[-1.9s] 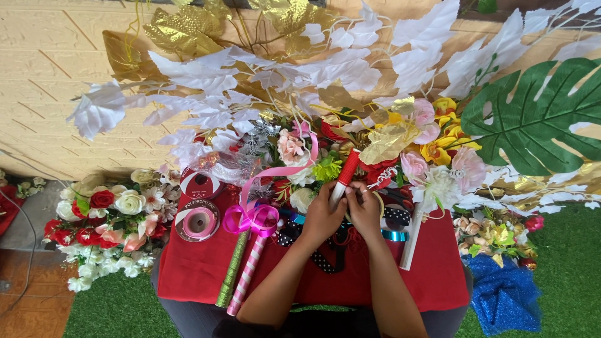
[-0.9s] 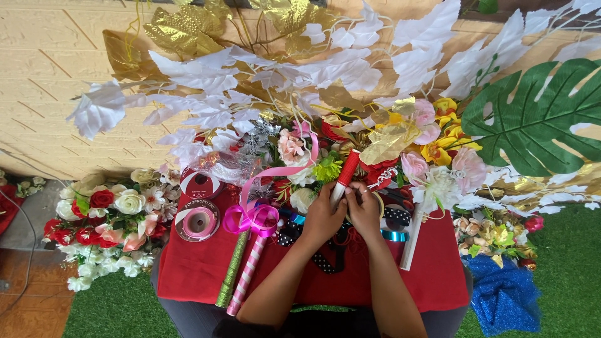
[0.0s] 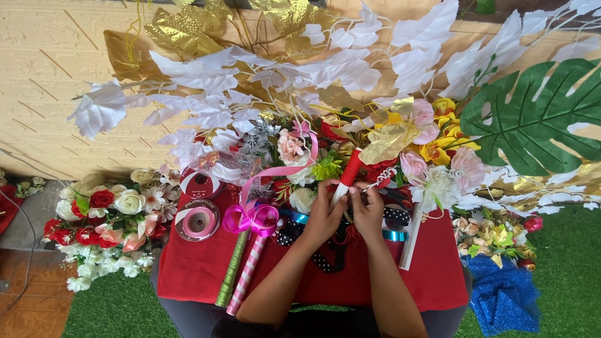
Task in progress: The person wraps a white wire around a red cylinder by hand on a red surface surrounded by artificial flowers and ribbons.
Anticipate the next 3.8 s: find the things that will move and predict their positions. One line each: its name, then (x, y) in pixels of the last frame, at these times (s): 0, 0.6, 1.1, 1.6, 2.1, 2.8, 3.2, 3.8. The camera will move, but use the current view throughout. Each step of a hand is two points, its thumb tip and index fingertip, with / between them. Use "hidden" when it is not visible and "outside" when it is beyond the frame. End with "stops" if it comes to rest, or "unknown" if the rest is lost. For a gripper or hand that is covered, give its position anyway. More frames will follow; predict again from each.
red and white cylinder: (345, 183) (347, 184) (346, 184) (345, 185) (348, 184) (347, 185) (347, 185) (331, 179)
left hand: (346, 196)/(341, 183) (350, 201)/(343, 182) (347, 201)/(341, 184) (351, 205)/(340, 183) (345, 199)/(343, 182) (348, 199)/(342, 184) (348, 199)/(343, 181) (330, 189)/(326, 176)

